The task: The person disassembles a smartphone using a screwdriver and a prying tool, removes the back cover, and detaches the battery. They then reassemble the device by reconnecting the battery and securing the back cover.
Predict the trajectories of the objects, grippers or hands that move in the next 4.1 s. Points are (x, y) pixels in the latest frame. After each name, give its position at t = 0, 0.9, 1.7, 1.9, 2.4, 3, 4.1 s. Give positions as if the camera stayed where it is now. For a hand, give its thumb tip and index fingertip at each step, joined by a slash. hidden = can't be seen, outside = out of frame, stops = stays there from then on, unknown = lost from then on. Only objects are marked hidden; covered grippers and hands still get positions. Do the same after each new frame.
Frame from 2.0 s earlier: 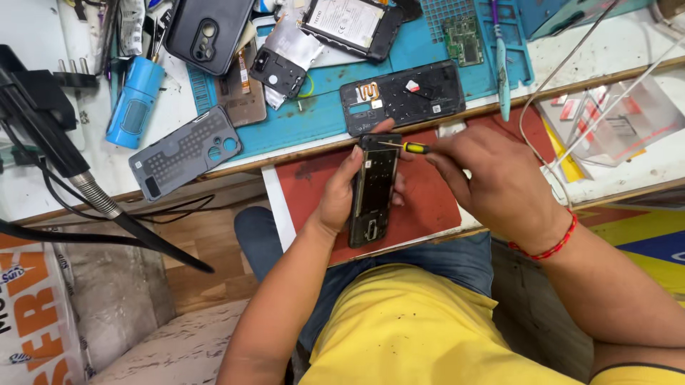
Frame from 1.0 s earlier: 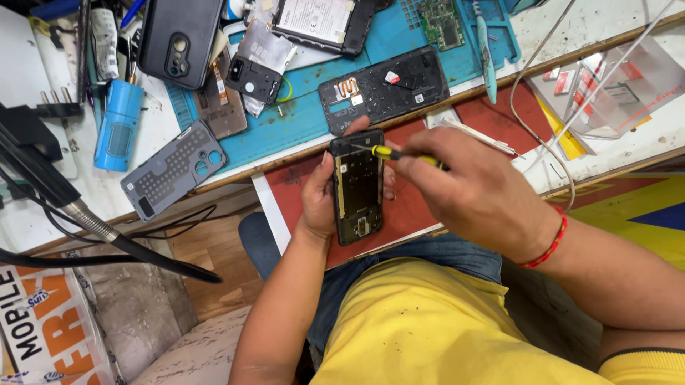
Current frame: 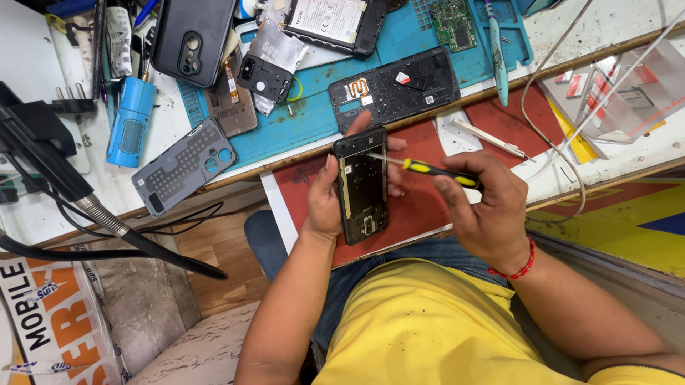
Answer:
black smartphone without back cover: (363, 186) (373, 174) (349, 194) (349, 196) (347, 200) (348, 199) (355, 199)
yellow and black screwdriver: (437, 172) (462, 171) (453, 177) (434, 178) (418, 181) (406, 185) (387, 187)
left hand: (328, 156)/(368, 116) (380, 199)/(381, 137) (370, 215)/(359, 159) (377, 226)/(355, 166) (375, 225)/(344, 181) stops
right hand: (439, 177)/(452, 167) (447, 167)/(415, 167) (467, 183)/(463, 177) (444, 183)/(437, 177) (428, 189)/(420, 182) (418, 201)/(410, 193) (396, 183)/(401, 168)

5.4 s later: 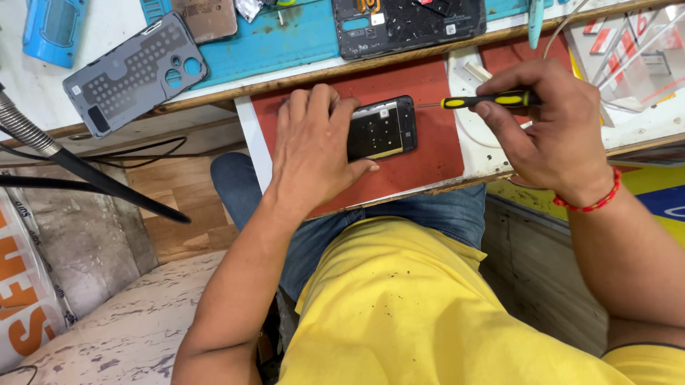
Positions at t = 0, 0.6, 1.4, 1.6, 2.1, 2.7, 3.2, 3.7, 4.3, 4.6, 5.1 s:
black smartphone without back cover: (362, 132) (366, 118) (350, 135) (348, 133) (345, 141) (377, 113) (346, 121) (354, 123) (356, 108) (373, 118) (406, 152)
yellow and black screwdriver: (482, 101) (530, 101) (480, 129) stops
left hand: (372, 170)/(351, 107) (371, 138)/(382, 122) (338, 147)/(341, 131) (337, 147)/(338, 128) (329, 159)/(323, 141) (356, 156)/(371, 117) (355, 114)/(309, 71) (373, 120)/(323, 75) (389, 119)/(325, 58) (421, 138)/(348, 61) (435, 180)/(404, 118)
right hand: (481, 105)/(500, 89) (523, 106)/(547, 102) (420, 94)/(425, 91) (416, 92)/(423, 90) (447, 46)/(457, 50) (372, 188)/(386, 114) (408, 149)/(399, 135) (402, 141)/(403, 127) (408, 106)/(405, 91) (422, 123)/(414, 85) (440, 162)/(419, 110)

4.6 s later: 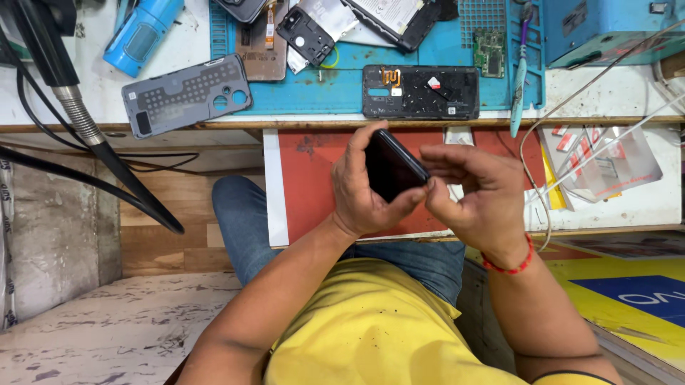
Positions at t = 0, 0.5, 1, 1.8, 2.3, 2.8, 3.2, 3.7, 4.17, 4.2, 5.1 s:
black smartphone without back cover: (393, 167) (413, 200) (409, 196) (383, 194) (382, 192) (379, 191) (372, 189) (377, 180) (379, 179) (380, 176) (394, 179)
left hand: (429, 189)/(382, 121) (432, 227)/(417, 172) (432, 217)/(432, 168) (397, 202)/(340, 167) (396, 202)/(341, 166) (395, 200)/(341, 165) (394, 199)/(342, 166) (386, 190)/(328, 143) (400, 198)/(358, 155) (401, 200)/(358, 155) (414, 211)/(363, 134)
right hand: (430, 179)/(428, 149) (438, 212)/(427, 168) (445, 202)/(441, 184) (445, 207)/(442, 205) (446, 205)/(429, 196) (428, 203)/(398, 188) (409, 198)/(383, 184) (404, 200)/(401, 184) (403, 201)/(398, 181) (403, 202)/(398, 180) (435, 221)/(428, 185)

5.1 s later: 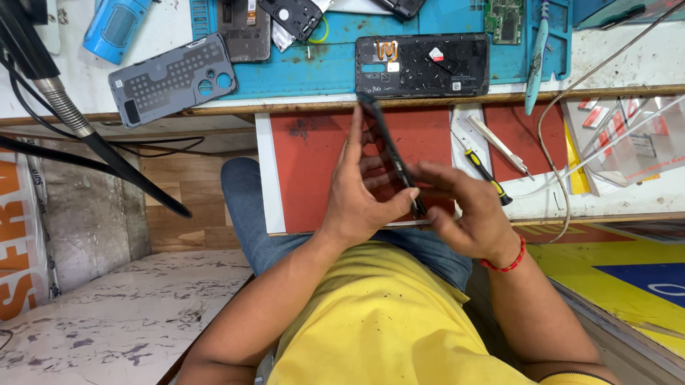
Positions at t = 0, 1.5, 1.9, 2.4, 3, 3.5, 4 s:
black smartphone without back cover: (391, 155) (372, 185) (369, 186) (366, 211) (342, 178) stops
white pull-out tray with red mat: (365, 169) (365, 169) (354, 174) (354, 184) stops
left hand: (412, 191)/(355, 105) (347, 209)/(388, 168) (344, 208)/(383, 170) (342, 232)/(382, 197) (309, 204)/(349, 160) stops
right hand: (438, 200)/(428, 160) (480, 171)/(493, 169) (428, 240)/(437, 229) (433, 259)/(441, 249) (422, 151)/(423, 145) (457, 101)/(459, 99) (412, 145)/(412, 137)

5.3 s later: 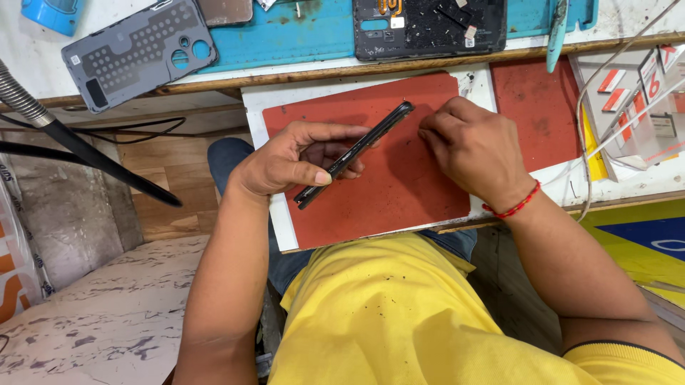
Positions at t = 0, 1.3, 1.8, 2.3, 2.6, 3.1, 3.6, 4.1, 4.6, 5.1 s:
black smartphone without back cover: (354, 154) (346, 149) (325, 122) (374, 166) (390, 169) (389, 152) (383, 139) (397, 193) (394, 177) (403, 172)
left hand: (325, 178)/(361, 130) (312, 177)/(350, 125) (281, 160)/(325, 103) (358, 192)/(380, 144) (383, 198)/(392, 148) (382, 173)/(392, 139) (374, 153)/(382, 123) (384, 202)/(390, 183) (384, 192)/(391, 168) (380, 193)/(395, 167)
right hand: (423, 131)/(426, 127) (409, 98)/(411, 91) (462, 35)/(463, 36) (420, 159)/(431, 147) (417, 165)/(418, 158) (428, 155)/(414, 141) (424, 125)/(413, 117) (420, 185)/(415, 176) (430, 161)/(429, 143) (429, 145)/(458, 130)

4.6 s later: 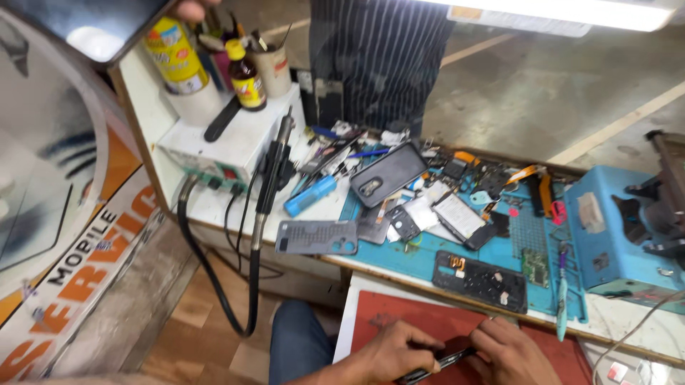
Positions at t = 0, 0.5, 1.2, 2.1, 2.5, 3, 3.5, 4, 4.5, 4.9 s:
black smartphone without back cover: (442, 361) (449, 361) (451, 357) (455, 333) (471, 329) (468, 338) (474, 331) (459, 327) (451, 327) (432, 312)
left hand: (433, 366)/(440, 353) (432, 362)/(445, 352) (441, 359)/(452, 346) (448, 339)/(471, 321) (460, 335)/(482, 318) (465, 333)/(487, 332) (464, 327)/(492, 331) (454, 313)/(488, 323) (438, 309)/(473, 304) (408, 282)/(439, 290)
right hand: (472, 363)/(474, 345) (473, 351)/(498, 346) (482, 351)/(493, 340) (470, 338)/(491, 321) (474, 340)/(486, 320) (468, 341)/(481, 331) (473, 344)/(485, 329) (466, 338)/(493, 321) (453, 331)/(486, 327) (436, 323)/(461, 297)

